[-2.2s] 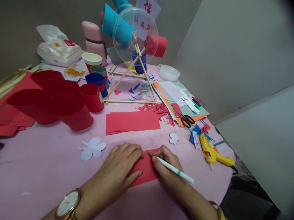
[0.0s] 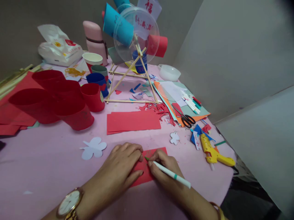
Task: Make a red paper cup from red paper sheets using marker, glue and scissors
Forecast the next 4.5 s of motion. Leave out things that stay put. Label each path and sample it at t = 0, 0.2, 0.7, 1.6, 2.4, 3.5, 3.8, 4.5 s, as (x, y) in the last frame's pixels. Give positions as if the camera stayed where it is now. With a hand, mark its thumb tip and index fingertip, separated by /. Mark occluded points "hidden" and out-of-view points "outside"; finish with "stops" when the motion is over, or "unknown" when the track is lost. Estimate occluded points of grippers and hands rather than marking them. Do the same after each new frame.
white marker with green tip: (170, 173) (169, 174) (174, 173) (185, 160) (172, 170) (183, 158) (172, 157) (194, 160)
left hand: (141, 169)/(144, 162) (141, 169)/(143, 163) (141, 169)/(142, 164) (143, 169)/(144, 158) (139, 171)/(142, 155) (120, 146)/(124, 139) (111, 143)/(112, 138) (109, 170)/(110, 151)
right hand: (151, 165)/(151, 166) (151, 165)/(150, 167) (153, 163)/(154, 166) (165, 151)/(168, 151) (155, 163)/(156, 168) (171, 143)/(167, 145) (164, 156)/(163, 149) (178, 153)/(180, 148)

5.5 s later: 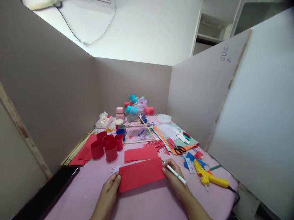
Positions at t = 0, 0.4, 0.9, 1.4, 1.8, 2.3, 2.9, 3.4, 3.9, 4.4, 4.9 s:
white marker with green tip: (175, 172) (175, 173) (175, 176) (174, 174) (175, 175) (175, 177) (177, 178) (174, 179) (171, 178) (170, 177) (175, 171)
red paper strip with drawings: (141, 174) (141, 174) (141, 175) (141, 174) (141, 173) (145, 173) (149, 179) (144, 176) (144, 176) (146, 173) (150, 170)
large white paper flower: (115, 169) (115, 169) (115, 169) (115, 169) (115, 169) (115, 169) (115, 169) (119, 173) (138, 148) (137, 141) (137, 141)
left hand: (125, 173)/(126, 173) (125, 173)/(125, 172) (121, 172)/(125, 172) (124, 173)/(125, 172) (124, 172)/(124, 174) (129, 174)/(128, 176) (121, 176)/(123, 173) (114, 178)/(118, 173) (131, 151)/(138, 147) (138, 155)/(141, 147) (141, 164)/(144, 164)
right hand: (163, 168)/(166, 167) (163, 169)/(166, 168) (162, 172)/(165, 170) (163, 170)/(165, 169) (164, 170)/(165, 169) (167, 170)/(167, 170) (169, 173)/(169, 173) (166, 175)/(167, 175) (165, 176)/(165, 176) (165, 173)/(164, 174) (167, 165)/(167, 165)

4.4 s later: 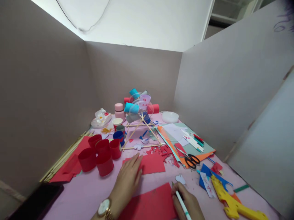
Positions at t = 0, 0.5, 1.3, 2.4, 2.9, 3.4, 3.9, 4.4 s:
white marker with green tip: (182, 203) (190, 199) (181, 188) (180, 191) (185, 185) (190, 180) (185, 184) (185, 190)
red paper strip with drawings: (150, 205) (156, 205) (144, 197) (148, 199) (153, 190) (157, 182) (150, 188) (149, 194)
left hand: (139, 167)/(142, 156) (143, 183)/(146, 180) (134, 179)/(139, 184) (132, 180)/(137, 180) (134, 181)/(139, 180) (136, 184)/(141, 178) (130, 178)/(136, 172) (130, 176)/(133, 170)
right hand: (174, 196)/(173, 195) (178, 188)/(178, 187) (168, 177)/(170, 177) (167, 184)/(170, 186) unknown

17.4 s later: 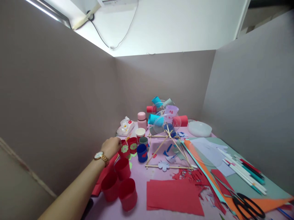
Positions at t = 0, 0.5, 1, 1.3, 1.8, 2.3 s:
left hand: (122, 146)/(121, 142) (125, 150)/(123, 146) (141, 183)/(143, 184) outside outside outside

